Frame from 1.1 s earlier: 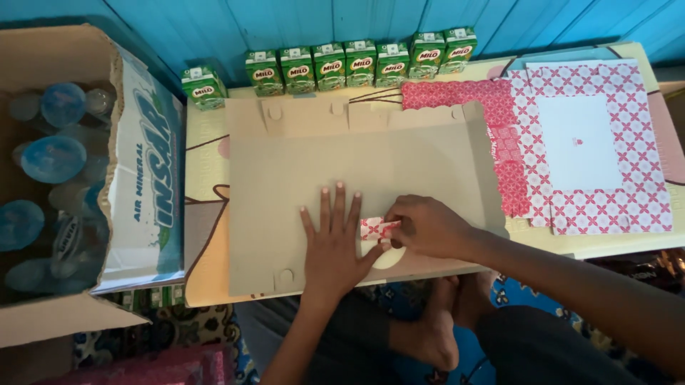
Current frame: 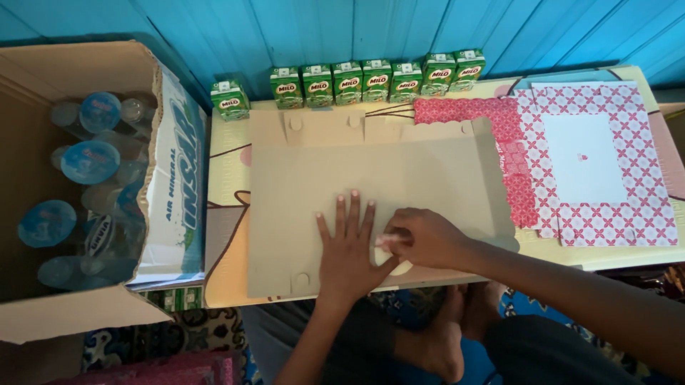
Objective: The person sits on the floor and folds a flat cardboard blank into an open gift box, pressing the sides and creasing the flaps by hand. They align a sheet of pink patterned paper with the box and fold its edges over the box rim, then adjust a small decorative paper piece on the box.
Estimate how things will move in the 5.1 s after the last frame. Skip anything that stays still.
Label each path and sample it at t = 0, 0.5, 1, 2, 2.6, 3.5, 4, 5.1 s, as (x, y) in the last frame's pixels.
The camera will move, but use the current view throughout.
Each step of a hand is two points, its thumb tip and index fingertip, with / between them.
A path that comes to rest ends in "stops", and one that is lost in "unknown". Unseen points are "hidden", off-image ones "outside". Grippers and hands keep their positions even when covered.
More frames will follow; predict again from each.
left hand: (401, 260)/(373, 203) (405, 260)/(372, 203) (404, 259)/(372, 202) (401, 259)/(374, 202) (399, 258)/(372, 202) (399, 257)/(372, 200) (403, 257)/(371, 200) (392, 248)/(374, 222)
right hand: (393, 247)/(395, 238) (404, 243)/(406, 237) (405, 243)/(408, 237) (392, 248)/(396, 239) (388, 250)/(390, 243) (391, 247)/(393, 239) (402, 241)/(406, 234) (413, 249)/(416, 242)

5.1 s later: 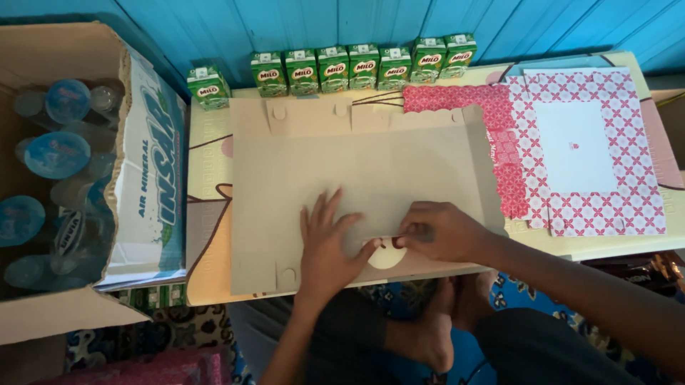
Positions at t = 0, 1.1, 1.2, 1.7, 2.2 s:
small pink patterned paper tab: (387, 238) (381, 230) (381, 234) (379, 227) (371, 225)
left hand: (382, 244)/(363, 217) (369, 242)/(357, 238) (370, 244)/(357, 239) (365, 239)/(354, 237) (359, 236)/(345, 235)
right hand: (403, 245)/(406, 237) (409, 239)/(409, 232) (408, 242)/(407, 233) (404, 236)/(404, 226) outside/(393, 383)

